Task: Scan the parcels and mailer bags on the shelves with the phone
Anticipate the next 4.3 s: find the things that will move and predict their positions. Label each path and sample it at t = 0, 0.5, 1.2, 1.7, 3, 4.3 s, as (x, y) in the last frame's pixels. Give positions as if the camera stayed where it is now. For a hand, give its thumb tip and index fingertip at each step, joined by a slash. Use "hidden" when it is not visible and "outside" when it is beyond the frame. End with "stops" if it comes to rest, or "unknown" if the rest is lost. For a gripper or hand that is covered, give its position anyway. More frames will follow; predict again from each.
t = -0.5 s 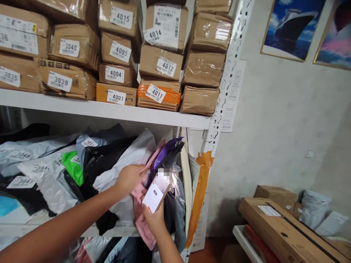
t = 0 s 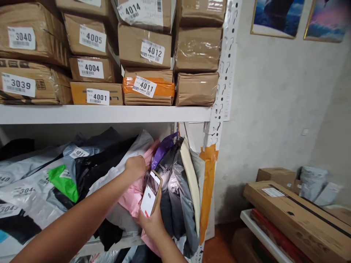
smartphone: (150, 194) (153, 192) (156, 182) (157, 184) (139, 232) (141, 233)
pink mailer bag: (135, 204) (127, 202) (129, 209) (117, 230) (113, 238) (109, 244)
right hand: (138, 209)/(156, 182) (144, 211)/(161, 180) (144, 199)/(161, 176) (145, 198)/(163, 175) (156, 228)/(148, 209) outside/(146, 212)

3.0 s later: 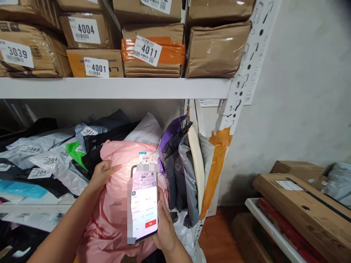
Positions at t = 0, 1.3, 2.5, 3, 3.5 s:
smartphone: (144, 203) (145, 204) (149, 205) (165, 205) (179, 209)
right hand: (159, 202)/(153, 186) (137, 240)/(150, 188) (149, 234)/(154, 187) (165, 228)/(171, 189) (182, 229)/(184, 194)

